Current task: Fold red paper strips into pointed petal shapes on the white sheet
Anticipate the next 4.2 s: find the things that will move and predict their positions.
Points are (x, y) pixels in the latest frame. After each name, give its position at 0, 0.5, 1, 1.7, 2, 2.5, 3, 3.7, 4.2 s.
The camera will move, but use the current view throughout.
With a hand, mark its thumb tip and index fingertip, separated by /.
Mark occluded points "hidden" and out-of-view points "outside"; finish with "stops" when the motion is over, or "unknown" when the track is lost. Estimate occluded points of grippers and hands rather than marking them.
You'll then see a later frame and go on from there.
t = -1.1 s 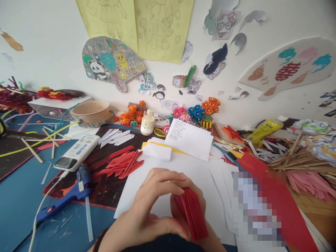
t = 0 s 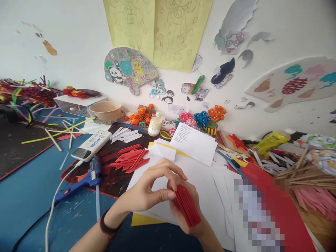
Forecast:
stack of red paper rectangles: (186, 205) (183, 206) (182, 208) (182, 208) (182, 208) (182, 210) (185, 190) (179, 167) (197, 167)
left hand: (178, 197)/(176, 191) (174, 198)/(170, 194) (172, 189)/(170, 191) (171, 193)/(172, 194) (172, 194)/(171, 195) (174, 192)/(175, 193) (173, 171)/(179, 173) (169, 161)/(167, 166) (192, 171)/(194, 167)
right hand: (170, 200)/(173, 197) (167, 202)/(168, 197) (167, 206)/(167, 203) (167, 209)/(166, 203) (167, 209)/(167, 204) (168, 213)/(164, 209) (180, 201)/(174, 192) (183, 171)/(179, 166) (200, 162)/(200, 160)

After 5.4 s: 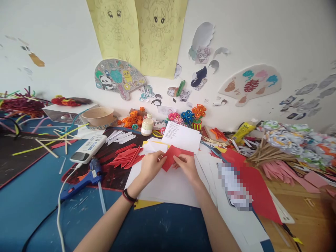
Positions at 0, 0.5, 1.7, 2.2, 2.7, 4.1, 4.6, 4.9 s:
single red paper strip: (170, 158) (168, 163) (168, 156) (167, 160) (165, 160) (165, 167) (164, 174) (164, 178)
left hand: (166, 157)/(165, 158) (165, 158)/(166, 158) (167, 159)/(170, 153) (167, 160)/(170, 154) (170, 162)/(169, 158) (170, 159)/(169, 163) (167, 156)/(167, 162) (167, 158)/(165, 164)
right hand: (174, 156)/(174, 161) (172, 158)/(171, 162) (175, 158)/(172, 160) (167, 167)/(168, 168) (174, 157)/(171, 154) (171, 159)/(169, 160) (168, 161)/(169, 169) (168, 163)/(171, 171)

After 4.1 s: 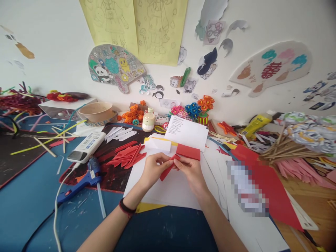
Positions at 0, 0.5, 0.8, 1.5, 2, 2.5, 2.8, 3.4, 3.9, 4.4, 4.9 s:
single red paper strip: (169, 169) (167, 177) (167, 182) (172, 173) (176, 169) (180, 168) (184, 164) (182, 163) (171, 171) (164, 179) (166, 178)
left hand: (174, 160)/(173, 163) (171, 157)/(170, 163) (170, 159)/(169, 166) (174, 159)/(170, 168) (178, 164)/(171, 172) (180, 170)/(174, 177) (184, 176)/(177, 181) (184, 178)/(181, 183) (167, 161)/(169, 162) (161, 163)/(160, 170) (162, 164)/(158, 170)
right hand: (175, 160)/(173, 160) (172, 163)/(173, 171) (171, 165)/(175, 173) (176, 160)/(180, 167) (180, 157)/(180, 162) (185, 155)/(185, 159) (189, 154)/(189, 158) (183, 163)/(173, 159) (173, 170)/(173, 175) (167, 171)/(172, 170) (170, 171)/(168, 163)

